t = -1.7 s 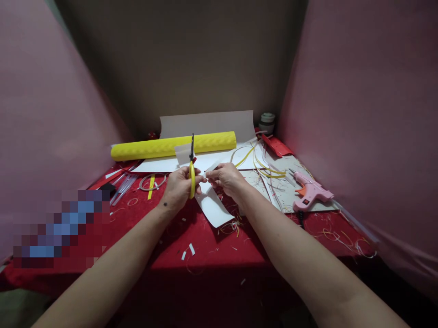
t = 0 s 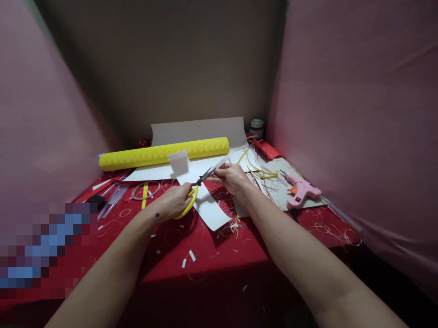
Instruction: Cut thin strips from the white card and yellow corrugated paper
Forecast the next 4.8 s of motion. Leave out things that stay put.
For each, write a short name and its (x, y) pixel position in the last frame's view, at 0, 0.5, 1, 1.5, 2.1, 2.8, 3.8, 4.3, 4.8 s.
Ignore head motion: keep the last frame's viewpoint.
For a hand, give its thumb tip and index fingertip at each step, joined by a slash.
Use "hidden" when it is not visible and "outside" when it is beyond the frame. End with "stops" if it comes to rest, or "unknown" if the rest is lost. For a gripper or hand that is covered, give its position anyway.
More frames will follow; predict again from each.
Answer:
yellow-handled scissors: (196, 186) (197, 186) (198, 186) (198, 186) (197, 185) (197, 184) (199, 184) (198, 184) (178, 165)
left hand: (195, 195)/(192, 197) (193, 196)/(192, 199) (195, 200)/(193, 202) (195, 199)/(191, 202) (195, 200)/(192, 203) (195, 198)/(190, 201) (197, 199)/(192, 203) (198, 200)/(193, 203) (191, 173)/(188, 179)
right hand: (214, 172)/(217, 169) (214, 171)/(217, 168) (215, 172)/(218, 168) (211, 176)/(213, 172) (215, 168)/(219, 167) (216, 167)/(219, 166) (216, 166)/(220, 166) (213, 167)/(216, 169) (221, 158)/(226, 160)

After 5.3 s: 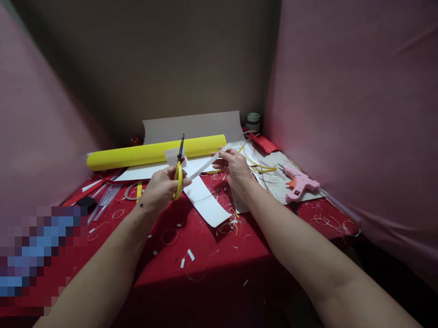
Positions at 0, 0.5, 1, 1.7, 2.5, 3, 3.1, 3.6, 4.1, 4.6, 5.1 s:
yellow-handled scissors: (179, 164) (164, 160) (142, 157) (144, 158) (174, 166) (181, 170) (183, 171) (192, 182) stops
long white and yellow paper strip: (206, 165) (208, 161) (206, 156) (203, 160) (215, 153) (217, 157) (216, 158) (217, 157) (219, 156) stops
left hand: (193, 181)/(186, 176) (179, 179)/(172, 172) (166, 173)/(156, 167) (164, 171)/(156, 167) (191, 184)/(183, 177) unknown
right hand: (220, 153)/(222, 151) (234, 148)/(233, 148) (237, 148)/(236, 146) (230, 153)/(230, 152) (205, 170)/(205, 167) (210, 165)/(210, 163) (210, 164)/(210, 162) (210, 167)/(212, 160) (210, 168)/(213, 160) (210, 168)/(214, 160) (206, 171)/(210, 160)

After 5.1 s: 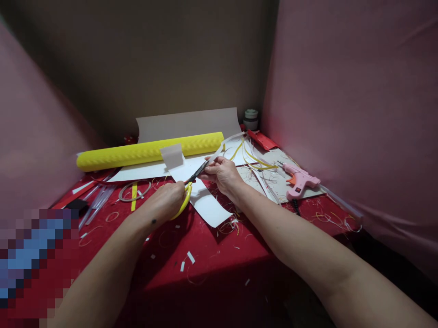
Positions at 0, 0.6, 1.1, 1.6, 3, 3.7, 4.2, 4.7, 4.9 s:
right hand: (205, 169)/(209, 158) (210, 162)/(213, 157) (206, 166)/(209, 158) (211, 161)/(214, 156) (207, 167)/(210, 155) (209, 162)/(212, 155) stops

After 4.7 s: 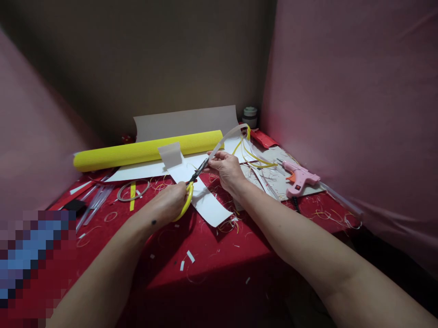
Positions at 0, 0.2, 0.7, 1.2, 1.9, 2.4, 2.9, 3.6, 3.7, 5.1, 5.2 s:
long white and yellow paper strip: (220, 144) (220, 144) (220, 146) (218, 148) (218, 149) (216, 151) (215, 152) stops
right hand: (207, 161)/(210, 154) (207, 161)/(210, 154) (213, 154)/(216, 155) (210, 157)/(212, 158) (209, 157)/(210, 159) (213, 157)/(214, 157) (209, 159)/(211, 160) (211, 157)/(211, 157) (211, 158)/(212, 158) (207, 161)/(209, 161) (207, 162)/(208, 162)

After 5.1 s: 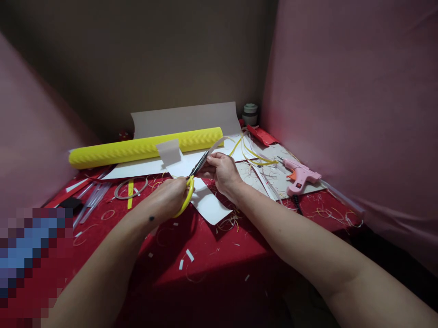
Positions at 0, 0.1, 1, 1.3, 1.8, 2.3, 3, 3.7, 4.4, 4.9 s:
yellow-handled scissors: (192, 176) (192, 175) (183, 169) (182, 171) (181, 172) (183, 171) (187, 179) (190, 179) stops
long white and yellow paper strip: (211, 149) (211, 149) (183, 189) (185, 185) (182, 188) (183, 189) (196, 173) (200, 169) (201, 167) (201, 165)
left hand: (192, 194)/(189, 198) (193, 191)/(190, 196) (189, 185)/(188, 186) (188, 188)/(184, 189) (185, 189)/(183, 191) (189, 188)/(186, 189) (185, 189)/(180, 195) (185, 190)/(182, 193) stops
right hand: (206, 158)/(208, 158) (206, 159)/(208, 159) (213, 155)/(213, 155) (220, 151)/(219, 151) (223, 148)/(223, 147) (210, 164)/(212, 160) (212, 158)/(212, 157) (210, 157)/(212, 157) (207, 158)/(209, 159) (204, 162)/(202, 163)

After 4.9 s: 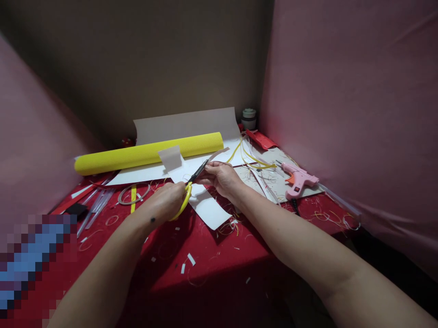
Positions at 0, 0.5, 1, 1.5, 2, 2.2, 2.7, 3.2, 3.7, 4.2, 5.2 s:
yellow-handled scissors: (191, 181) (191, 183) (192, 182) (192, 181) (184, 164) (187, 166) (171, 161) (194, 175) (195, 174) (170, 156) (186, 169)
long white and yellow paper strip: (201, 171) (202, 173) (201, 173) (200, 172) (195, 176) (193, 175) (187, 175) (192, 179) (201, 171) (187, 177) (192, 177)
left hand: (188, 196)/(185, 200) (190, 198)/(185, 204) (192, 196)/(186, 201) (193, 196)/(186, 203) (186, 178)/(187, 178) (194, 182)/(192, 184) (168, 176)/(168, 171) (191, 188)/(188, 193) (190, 191)/(189, 196) (179, 174)/(180, 173) (195, 183)/(193, 187)
right hand: (204, 168)/(203, 169) (211, 160)/(213, 161) (208, 163)/(210, 164) (205, 166)/(206, 166) (208, 165)/(206, 165) (208, 164)/(207, 164) (215, 157)/(217, 157) (210, 158)/(212, 158) (208, 161)/(210, 159) (212, 157)/(214, 157) (195, 175)/(193, 175)

